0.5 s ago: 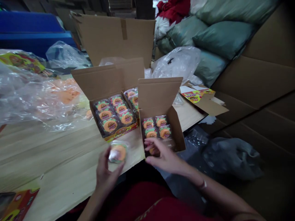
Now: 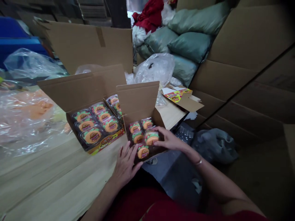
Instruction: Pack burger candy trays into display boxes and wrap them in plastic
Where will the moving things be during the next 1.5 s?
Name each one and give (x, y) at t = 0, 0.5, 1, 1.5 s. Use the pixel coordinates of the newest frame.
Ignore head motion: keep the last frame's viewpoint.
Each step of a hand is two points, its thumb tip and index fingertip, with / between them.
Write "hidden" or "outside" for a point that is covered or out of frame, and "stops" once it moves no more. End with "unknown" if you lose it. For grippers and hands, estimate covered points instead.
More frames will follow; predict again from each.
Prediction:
wrapped burger candy: (152, 138) (158, 138) (157, 144) (157, 146)
right hand: (153, 145)/(150, 133) (158, 146)/(154, 133) (157, 147)/(157, 140) (158, 147)/(154, 140)

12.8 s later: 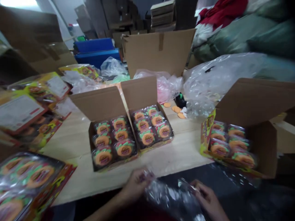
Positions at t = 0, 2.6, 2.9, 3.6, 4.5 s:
burger candy display box: (112, 141) (104, 141) (112, 136) (119, 134) (119, 134)
clear plastic bag: (171, 198) (113, 154) (134, 170) outside outside
left hand: (148, 176)/(147, 177) (85, 176)/(93, 173) (106, 176)/(109, 183) outside outside

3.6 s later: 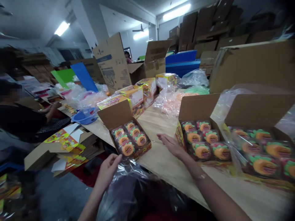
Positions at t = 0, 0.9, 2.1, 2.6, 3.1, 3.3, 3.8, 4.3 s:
burger candy display box: (129, 139) (129, 139) (129, 139) (150, 138) (146, 142) (146, 146) (145, 139) (144, 150)
clear plastic bag: (131, 193) (123, 201) outside (127, 208) (119, 206) (114, 201) (148, 188) (167, 205)
left hand: (125, 156)/(123, 161) (129, 167)/(127, 177) (131, 177)/(129, 183) (119, 169)/(121, 168) (118, 173)/(119, 169) (103, 181)/(109, 169) unknown
right hand: (161, 136)/(156, 136) (151, 196)/(151, 176) (182, 159)/(174, 144) (171, 145)/(169, 147) (156, 104)/(158, 99) (152, 126)/(154, 131) (151, 156)/(148, 144) (183, 176)/(185, 181)

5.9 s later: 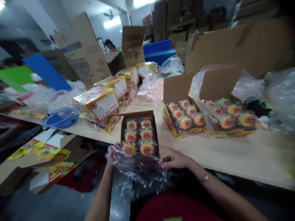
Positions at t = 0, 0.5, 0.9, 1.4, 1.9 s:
burger candy display box: (139, 137) (140, 140) (138, 142) stops
clear plastic bag: (137, 172) (142, 152) (136, 153) stops
left hand: (120, 141)/(121, 150) (118, 137)/(118, 142) (115, 144)/(116, 144) (112, 142)/(113, 143) (117, 131)/(119, 130)
right hand: (162, 164)/(162, 165) (159, 136)/(157, 141) (159, 140)/(154, 135) (156, 131)/(153, 131) (153, 125)/(152, 130)

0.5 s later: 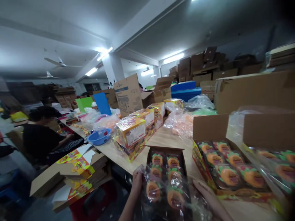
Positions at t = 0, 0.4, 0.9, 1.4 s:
clear plastic bag: (168, 198) (161, 196) (162, 200) (165, 198)
left hand: (143, 168)/(142, 173) (140, 174)/(140, 175) (138, 171)/(138, 173) (145, 161)/(147, 159)
right hand: (192, 182)/(188, 189) (192, 188)/(184, 179) (187, 174)/(184, 172) (184, 164)/(184, 171)

